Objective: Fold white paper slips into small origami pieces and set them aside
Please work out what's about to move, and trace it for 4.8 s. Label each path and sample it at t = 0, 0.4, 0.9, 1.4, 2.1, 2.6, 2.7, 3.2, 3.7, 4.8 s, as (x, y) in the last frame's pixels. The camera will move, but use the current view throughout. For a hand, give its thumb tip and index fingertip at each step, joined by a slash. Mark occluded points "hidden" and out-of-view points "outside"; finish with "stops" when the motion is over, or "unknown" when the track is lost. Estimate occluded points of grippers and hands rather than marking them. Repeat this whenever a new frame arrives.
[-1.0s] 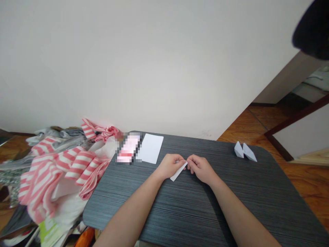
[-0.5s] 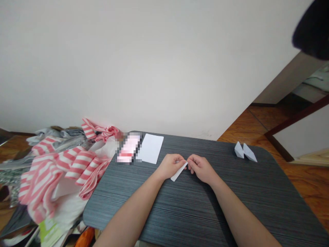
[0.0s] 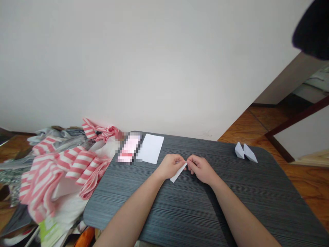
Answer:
folded white paper: (178, 173) (179, 172) (182, 166) (194, 165) (184, 158) stops
left hand: (185, 161)/(187, 167) (185, 161)/(186, 166) (184, 161)/(188, 157) (186, 163)/(186, 165) (183, 160)/(184, 157) (183, 157)/(185, 158) (183, 157)/(185, 158) (182, 158)/(185, 158) (181, 157)/(185, 156) (185, 161)/(188, 160)
right hand: (189, 162)/(189, 167) (189, 161)/(189, 167) (192, 157)/(192, 162) (188, 164)/(188, 169) (191, 160)/(190, 158) (192, 160)/(194, 155) (192, 160)/(194, 157) (193, 159)/(195, 159) (193, 158)/(195, 162) (192, 160)/(191, 162)

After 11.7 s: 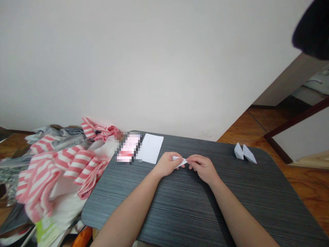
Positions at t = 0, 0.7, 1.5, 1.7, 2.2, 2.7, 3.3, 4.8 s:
right hand: (190, 162)/(187, 163) (190, 163)/(187, 164) (189, 162)/(189, 169) (189, 162)/(189, 169) (189, 162)/(190, 168) (189, 162)/(190, 169) (191, 159)/(191, 166) (187, 164)/(187, 161)

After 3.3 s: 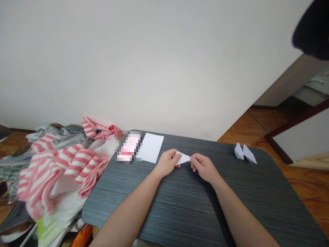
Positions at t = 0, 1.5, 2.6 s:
left hand: (182, 155)/(182, 158) (188, 164)/(186, 156) (186, 162)/(185, 154)
right hand: (192, 159)/(192, 165) (188, 163)/(188, 160) (190, 160)/(186, 154)

